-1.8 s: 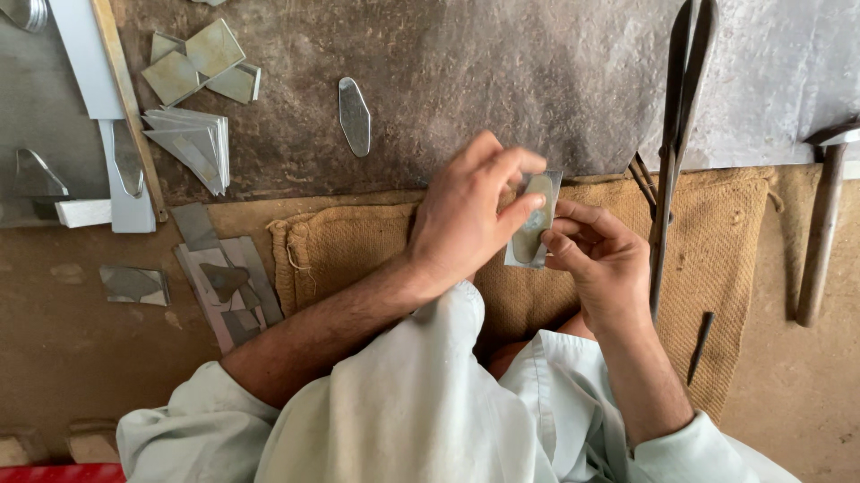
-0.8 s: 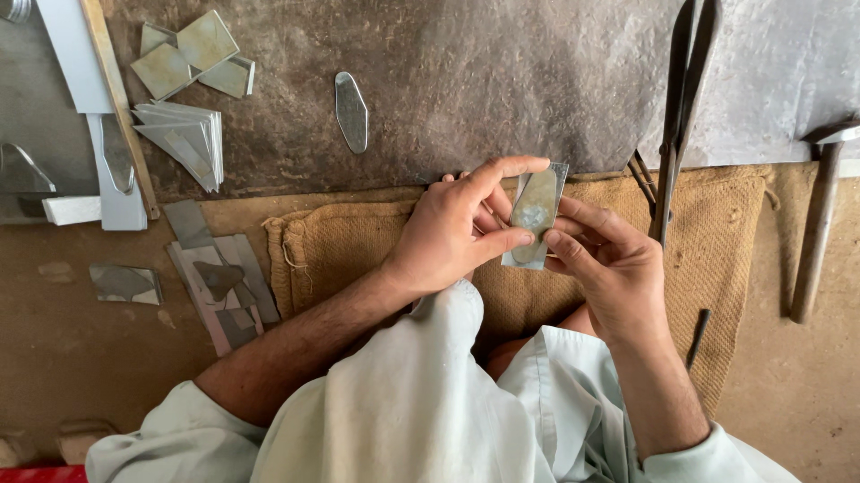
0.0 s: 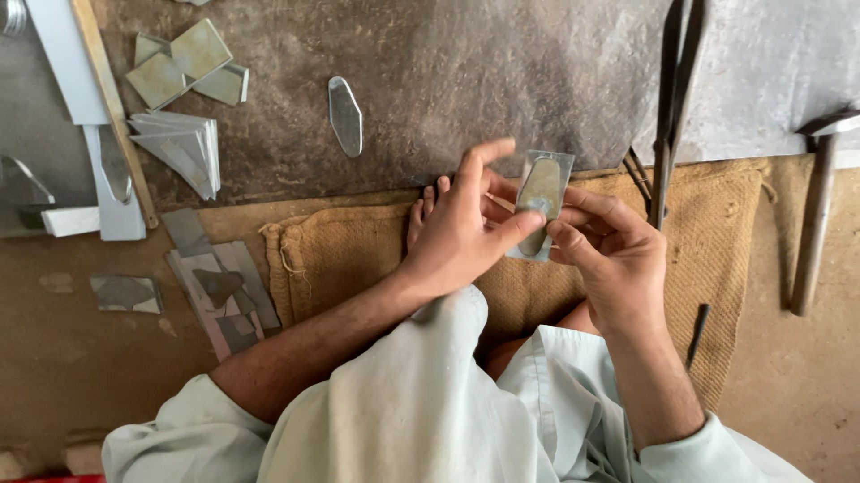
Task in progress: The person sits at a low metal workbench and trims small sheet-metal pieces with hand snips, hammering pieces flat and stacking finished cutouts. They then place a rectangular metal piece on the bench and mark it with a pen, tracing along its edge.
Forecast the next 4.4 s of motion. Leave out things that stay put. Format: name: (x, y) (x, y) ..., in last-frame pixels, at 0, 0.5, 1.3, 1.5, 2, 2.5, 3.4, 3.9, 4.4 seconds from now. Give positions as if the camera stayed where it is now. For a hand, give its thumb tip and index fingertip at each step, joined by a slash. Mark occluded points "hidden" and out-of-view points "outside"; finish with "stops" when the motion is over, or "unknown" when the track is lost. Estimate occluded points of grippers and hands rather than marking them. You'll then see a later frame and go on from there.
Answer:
tarnished oval metal template: (539, 204) (557, 206) (560, 198) (561, 198) (609, 152) (648, 102) (645, 106) (644, 112) (639, 124)
small sheet-metal blank: (540, 205) (557, 207) (562, 198) (561, 198) (609, 152) (649, 102) (645, 106) (646, 112) (641, 124)
left hand: (539, 221)/(521, 152) (553, 205)/(552, 179) (533, 186)/(552, 169) (543, 201)/(551, 169) (600, 159)/(605, 150) (636, 114)/(644, 94) (637, 115)/(637, 95) (637, 121)/(639, 105) (631, 132)/(634, 126)
right hand: (556, 229)/(564, 192) (576, 234)/(583, 196) (571, 221)/(584, 186) (576, 220)/(590, 186) (636, 237)/(675, 207) (630, 294)/(640, 272) (632, 285)/(615, 281) (636, 277)/(622, 270) (632, 276)/(625, 273)

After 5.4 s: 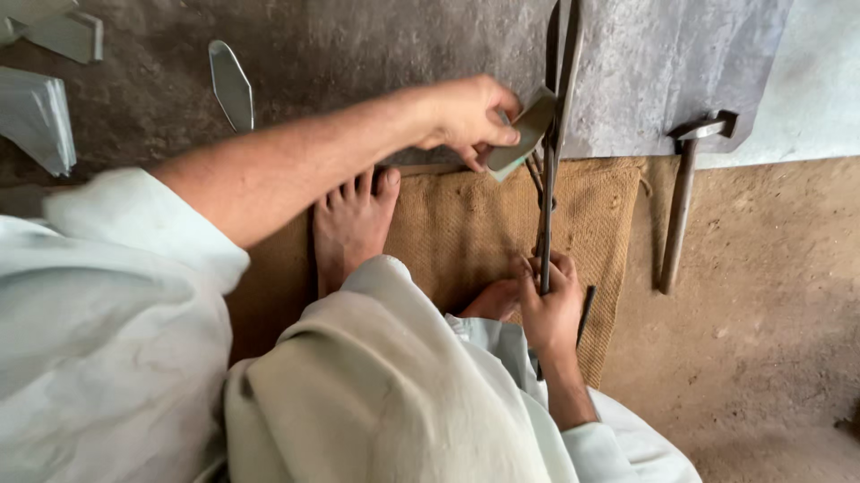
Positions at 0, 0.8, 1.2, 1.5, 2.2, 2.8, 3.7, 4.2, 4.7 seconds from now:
tarnished oval metal template: (521, 136) (512, 115) (512, 100) (516, 93) (524, 69) (541, 62) (543, 84) (544, 97) (545, 95)
small sheet-metal blank: (521, 136) (512, 116) (512, 100) (516, 93) (522, 66) (539, 58) (544, 81) (545, 94) (547, 94)
left hand: (513, 141)/(518, 130) (502, 119)/(521, 98) (502, 102)/(530, 87) (528, 81)/(527, 80) (520, 77)/(522, 69) (527, 66)/(526, 66) (531, 88)/(537, 72) (534, 101)/(540, 86) (537, 95)/(538, 89)
right hand: (520, 265)/(524, 266) (536, 277)/(529, 255) (533, 275)/(533, 258) (532, 271)/(537, 263) (536, 259)/(552, 241) (536, 266)/(542, 251) (534, 259)/(545, 240) (538, 262)/(545, 245) (536, 260)/(543, 249)

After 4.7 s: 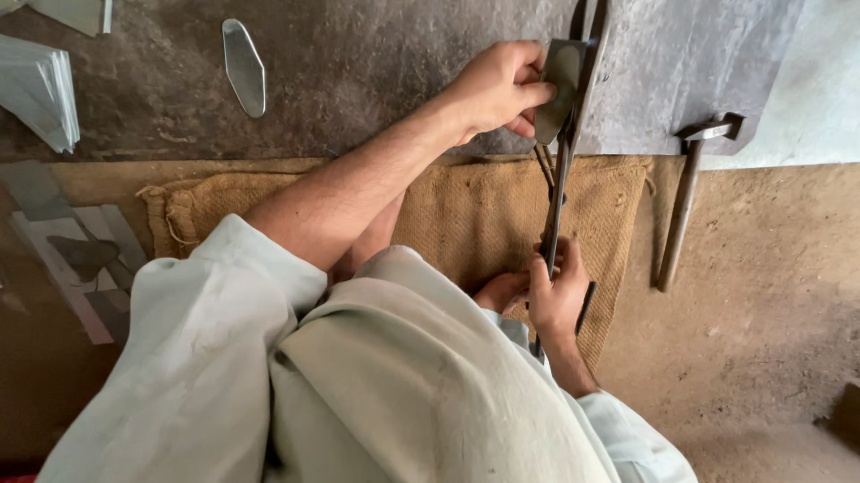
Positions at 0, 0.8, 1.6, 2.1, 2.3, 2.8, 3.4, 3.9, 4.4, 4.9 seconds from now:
tarnished oval metal template: (558, 91) (553, 102) (542, 122) (534, 120) (532, 134) (527, 107) (531, 93) (535, 78) (557, 54) (555, 67)
small sheet-metal blank: (559, 90) (555, 100) (543, 121) (534, 120) (531, 134) (527, 107) (531, 93) (535, 78) (557, 53) (555, 67)
left hand: (550, 91)/(550, 85) (549, 103)/(549, 87) (538, 124)/(544, 104) (529, 128)/(540, 109) (527, 135)/(537, 120) (521, 107)/(543, 87) (535, 107)/(535, 92) (534, 86)/(530, 85) (553, 54)/(554, 39) (546, 74)/(547, 64)
right hand: (538, 255)/(546, 244) (538, 244)/(545, 238) (531, 267)/(527, 257) (536, 266)/(524, 262) (535, 268)/(526, 277) (535, 263)/(527, 252) (538, 270)/(539, 254) (535, 259)/(542, 241) stops

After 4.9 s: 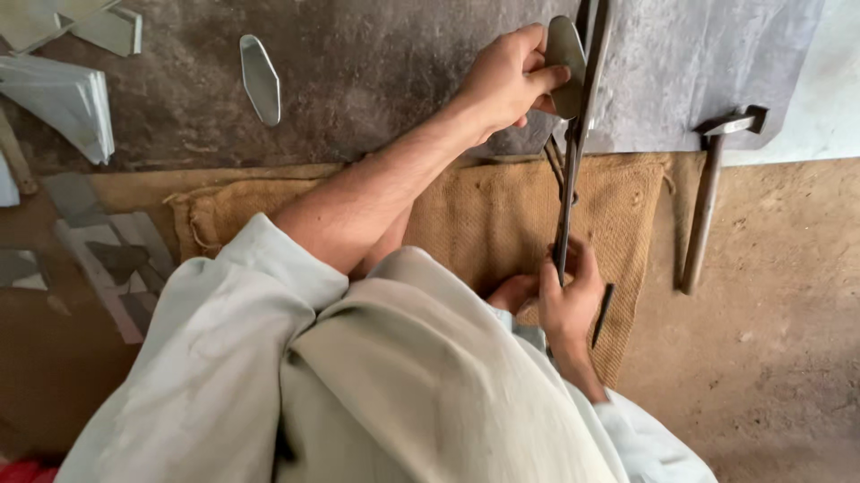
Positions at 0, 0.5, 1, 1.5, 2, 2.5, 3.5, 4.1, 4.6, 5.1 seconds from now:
tarnished oval metal template: (566, 67) (556, 86) (526, 108) outside (239, 60) (168, 95) (508, 201) (534, 200) (539, 195) (541, 186)
small sheet-metal blank: (566, 67) (553, 86) (522, 106) outside (255, 76) stops
long metal hand snips: (574, 137) (566, 140) (568, 132) (571, 130) (584, 130) (608, 115) (577, 147) stops
wooden-handled hammer: (704, 201) (704, 201) (704, 201) (704, 201) (704, 201) (704, 201) (704, 201) (654, 259) (601, 259) (600, 262)
left hand: (556, 74)/(558, 65) (541, 94)/(548, 85) (517, 108)/(501, 107) outside (248, 61)/(219, 33) (156, 81)/(140, 69) (529, 187)/(527, 184) (537, 192)/(551, 179) (546, 187)/(561, 171) (548, 181)/(564, 170)
right hand: (547, 263)/(562, 241) (540, 254)/(553, 240) (543, 240)/(556, 238) (545, 240)/(555, 234) (553, 232)/(559, 227) (569, 219)/(570, 216) (677, 187)/(687, 180) (622, 286)/(635, 270) (587, 297)/(619, 265) (586, 296)/(619, 262)

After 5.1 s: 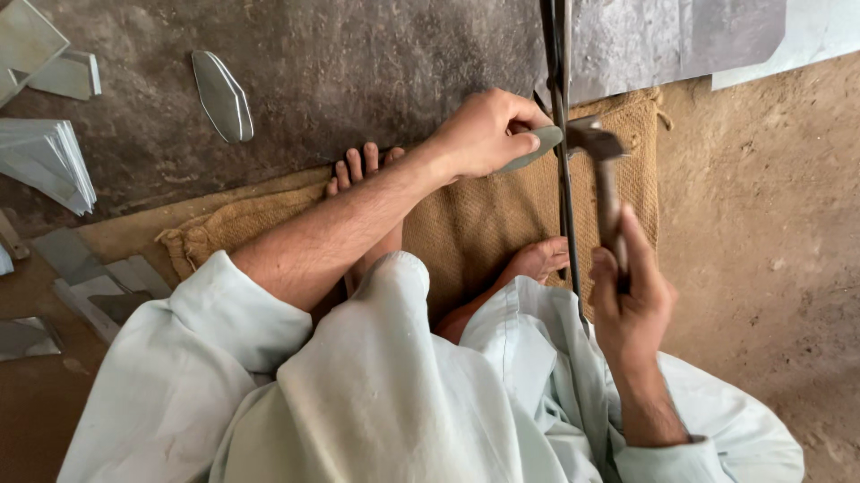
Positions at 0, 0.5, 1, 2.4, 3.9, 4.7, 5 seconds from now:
tarnished oval metal template: (531, 148) (528, 141) (538, 131) (169, 191) (98, 321) stops
small sheet-metal blank: (219, 97) (219, 97) (219, 97) (219, 97) (218, 86) outside outside
stack of oval metal cutouts: (224, 97) (224, 97) (224, 97) (224, 97) (222, 84) outside outside
left hand: (537, 142)/(551, 127) (537, 135)/(548, 125) (532, 127)/(529, 103) (211, 175)/(209, 164) (235, 75)/(185, 18) outside outside
right hand: (601, 250)/(628, 207) (612, 246)/(639, 204) (611, 261)/(639, 222) (361, 155)/(368, 152) (392, 145)/(382, 157) (389, 139)/(384, 156) (395, 145)/(384, 156)

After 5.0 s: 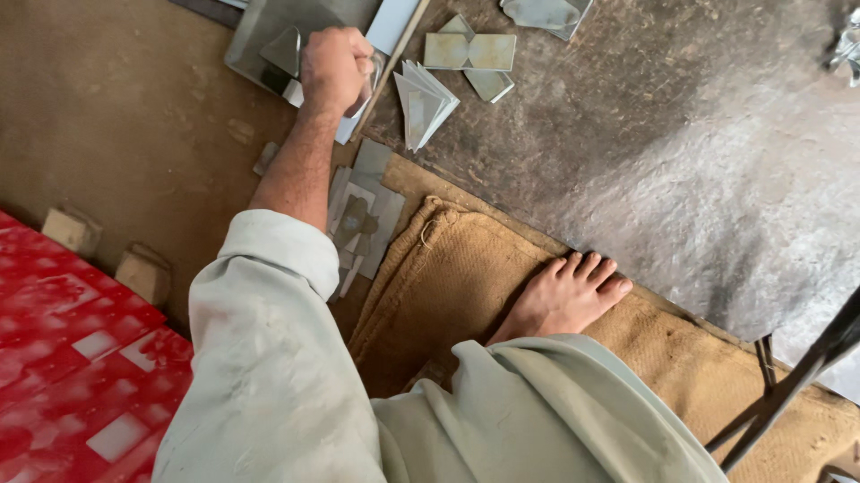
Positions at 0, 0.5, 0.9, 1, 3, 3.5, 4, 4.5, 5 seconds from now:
rectangular metal sheet: (547, 12) (547, 12) (547, 12) (547, 12) (547, 12) (547, 12) (624, 41) (668, 176) (667, 173)
grey paddle-shaped metal template: (542, 12) (542, 12) (542, 12) (542, 12) (542, 12) (582, 26) (619, 38) (660, 175) (621, 311)
left hand: (374, 52)/(375, 40) (374, 80)/(369, 79) (373, 74)/(365, 57) (372, 72)/(366, 54) (375, 24)/(358, 20) unknown
right hand: (621, 283)/(607, 283) (617, 285)/(610, 279) (618, 284)/(613, 279) (618, 283)/(613, 278) (679, 316)/(681, 310) (761, 424)/(764, 418) (760, 433)/(767, 427) (798, 440)/(812, 436) (629, 327)/(641, 312)

